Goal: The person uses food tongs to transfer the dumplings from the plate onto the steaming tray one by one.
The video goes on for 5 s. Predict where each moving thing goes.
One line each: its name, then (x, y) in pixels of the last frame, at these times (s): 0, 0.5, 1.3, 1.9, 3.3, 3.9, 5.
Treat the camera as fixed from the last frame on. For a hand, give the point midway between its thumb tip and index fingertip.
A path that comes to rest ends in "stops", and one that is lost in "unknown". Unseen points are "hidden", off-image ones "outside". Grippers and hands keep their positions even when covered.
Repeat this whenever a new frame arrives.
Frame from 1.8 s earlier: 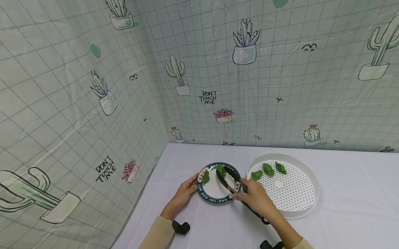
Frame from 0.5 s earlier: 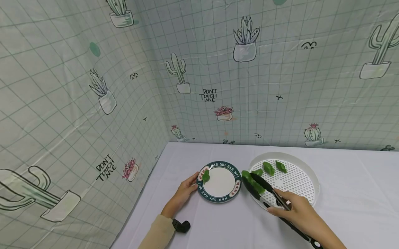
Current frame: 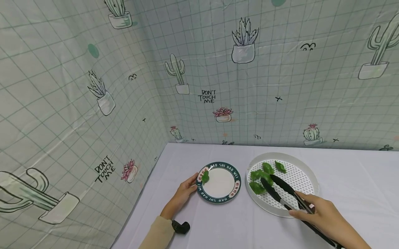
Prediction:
black food tongs: (302, 208) (312, 209) (318, 209) (316, 206) (232, 205) (224, 203) (225, 202)
green dumpling: (267, 178) (276, 180) (282, 182) (281, 186) stops
right hand: (293, 198) (302, 198) (306, 198) (304, 195) (225, 195) (221, 196) (221, 194)

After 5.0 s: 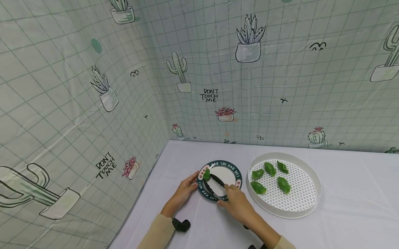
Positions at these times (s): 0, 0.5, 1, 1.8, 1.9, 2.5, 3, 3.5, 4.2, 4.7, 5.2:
black food tongs: (226, 200) (231, 200) (242, 205) (270, 218) (275, 220) (302, 225) (316, 228) (328, 224) (332, 213) (330, 208) (325, 205)
green dumpling: (207, 175) (210, 174) (215, 174) (236, 183) (241, 184) (264, 187) (278, 188) (290, 186) (296, 179) stops
right hand: (222, 192) (227, 192) (236, 193) (261, 210) (266, 211) (292, 219) (305, 218) (316, 216) (322, 203) (319, 198) (316, 198)

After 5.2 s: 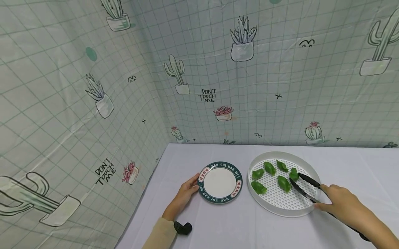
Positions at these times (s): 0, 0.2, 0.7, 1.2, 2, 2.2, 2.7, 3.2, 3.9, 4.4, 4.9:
black food tongs: (327, 202) (326, 202) (329, 197) (317, 194) (267, 199) (258, 201) (242, 206) (237, 206) (235, 203) stops
right hand: (317, 195) (316, 195) (319, 189) (307, 183) (260, 190) (252, 192) (237, 196) (233, 198) (234, 194) (234, 195) (234, 198)

